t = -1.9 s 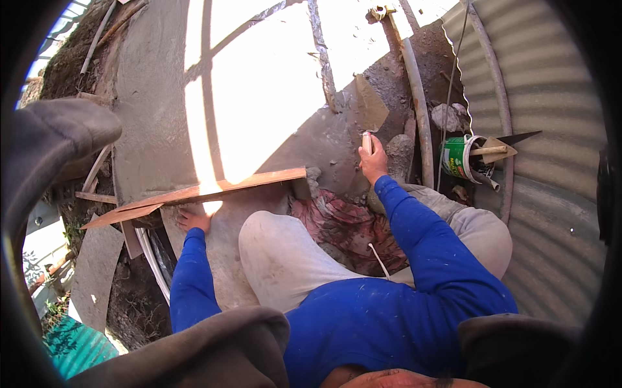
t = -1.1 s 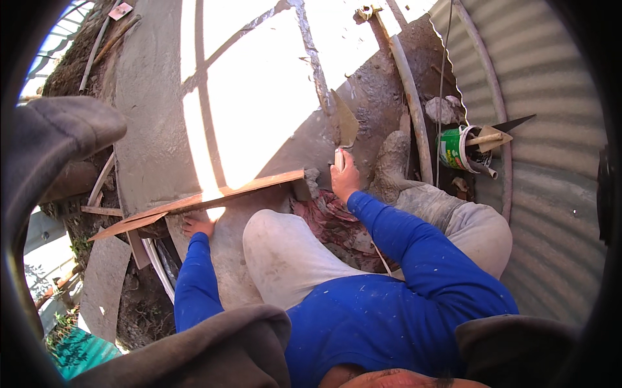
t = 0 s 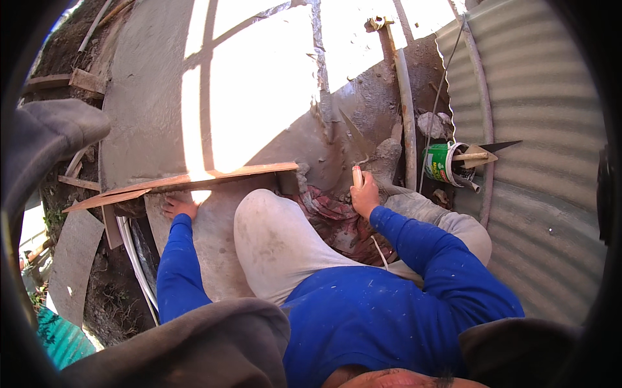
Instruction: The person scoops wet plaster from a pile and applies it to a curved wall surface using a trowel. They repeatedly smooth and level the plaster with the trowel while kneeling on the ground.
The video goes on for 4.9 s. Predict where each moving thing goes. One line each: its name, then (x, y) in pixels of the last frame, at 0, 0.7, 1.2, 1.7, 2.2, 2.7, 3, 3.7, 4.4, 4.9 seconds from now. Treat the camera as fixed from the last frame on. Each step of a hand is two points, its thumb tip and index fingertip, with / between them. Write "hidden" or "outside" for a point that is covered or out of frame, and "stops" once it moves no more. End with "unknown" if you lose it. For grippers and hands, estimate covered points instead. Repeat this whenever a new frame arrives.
pointed trowel with wooden handle: (358, 144) (356, 156) (368, 128) (391, 121) (375, 103) (374, 118) (359, 138) (355, 144) (338, 146) (328, 132)
right hand: (353, 187)/(361, 173) (357, 194)/(362, 187) (362, 169)/(367, 161) (373, 154)/(382, 149) (365, 131)/(372, 127) (361, 159)/(367, 156) (349, 179)/(357, 175) (347, 186)/(354, 180) (333, 189)/(341, 185) (326, 182)/(335, 174)

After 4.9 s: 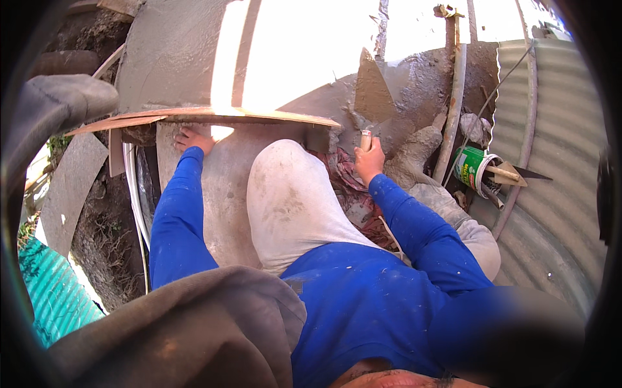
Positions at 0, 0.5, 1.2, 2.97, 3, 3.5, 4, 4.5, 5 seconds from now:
pointed trowel with wooden handle: (372, 99) (392, 96) (434, 39) (350, 39) (349, 38) (341, 36) (333, 35) (332, 41) (329, 42)
left hand: (217, 134)/(179, 128) (218, 134)/(183, 126) (220, 158)/(185, 144) (228, 168)/(188, 153) stops
right hand: (356, 148)/(367, 143) (372, 143)/(377, 141) (431, 117)/(435, 117) (373, 111)/(381, 107) (372, 110)/(380, 106) (370, 108)/(378, 104) (370, 111)/(379, 109) (368, 114)/(377, 110) (367, 117)/(377, 113)

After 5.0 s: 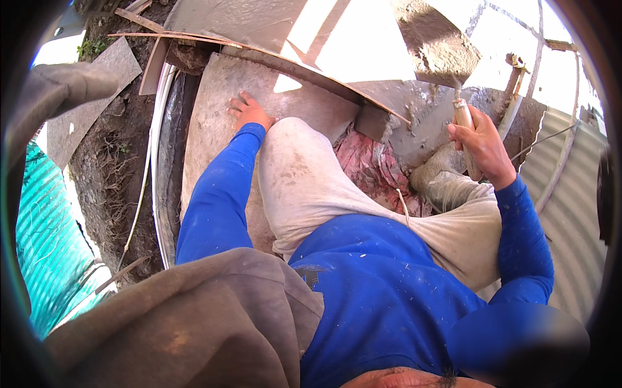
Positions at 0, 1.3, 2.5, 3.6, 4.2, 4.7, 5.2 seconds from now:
pointed trowel with wooden handle: (441, 52) (421, 56) (387, 102) (388, 118) (390, 121) (387, 105) (487, 43)
right hand: (450, 126)/(455, 126) (441, 135)/(451, 127) (438, 164)/(444, 147) (442, 170)/(443, 154) (443, 171)/(445, 157) (440, 173)/(446, 159) (485, 124)/(490, 113)

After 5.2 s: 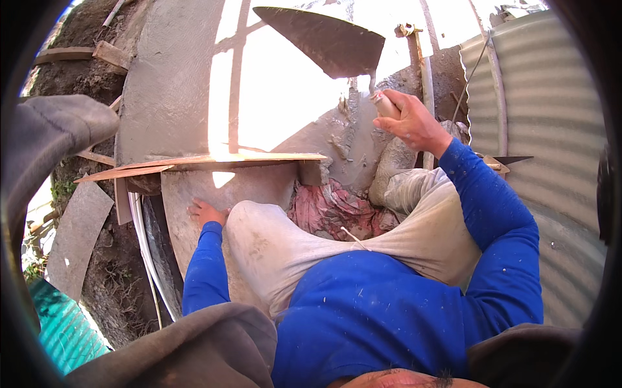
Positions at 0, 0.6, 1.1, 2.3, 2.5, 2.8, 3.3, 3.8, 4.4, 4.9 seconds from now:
pointed trowel with wooden handle: (337, 48) (389, 122) (377, 164) (358, 174) (358, 171) (357, 172) (356, 174) (370, 150) (290, 100) (223, 112)
right hand: (377, 120)/(380, 105) (375, 161)/(381, 160) (361, 200)/(369, 199) (340, 210)/(344, 208) (341, 208)/(347, 205) (339, 208)/(344, 205) (336, 209)/(341, 206) (359, 189)/(359, 187) (317, 103)/(321, 110) (243, 100)/(244, 106)

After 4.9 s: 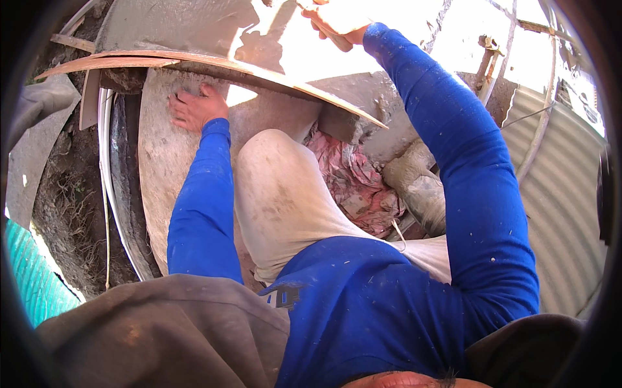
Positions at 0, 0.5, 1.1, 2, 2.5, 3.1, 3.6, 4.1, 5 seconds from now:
pointed trowel with wooden handle: (272, 14) (297, 9) (353, 15) (426, 81) (431, 107) (414, 141) (409, 133) (400, 132) (398, 136)
left hand: (204, 86)/(177, 90) (212, 79)/(184, 81) (208, 81)/(180, 84) (203, 83)/(177, 86) (199, 83)/(174, 87) (193, 84)/(169, 89) stops
right hand: (307, 11)/(303, 18) (343, 19)/outside (387, 28)/(391, 27) (451, 97)/(455, 98) (459, 138)/(462, 137) (436, 169)/(443, 164) (432, 165)/(437, 161) (422, 164)/(427, 161) (416, 166)/(423, 163)

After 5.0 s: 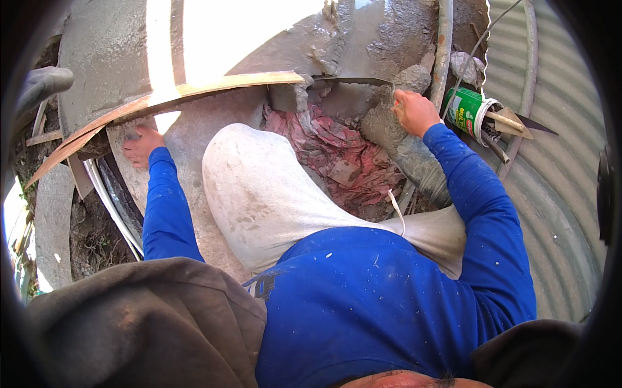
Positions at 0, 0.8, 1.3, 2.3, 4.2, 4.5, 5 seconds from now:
pointed trowel with wooden handle: (360, 81) (357, 90) (354, 96) (352, 40) (355, 96) stops
right hand: (396, 109)/(402, 102) (387, 115)/(393, 111) (381, 120)/(389, 120) (400, 55)/(414, 63) (382, 134)/(386, 132) (385, 135)/(387, 131) (390, 124)/(390, 120)

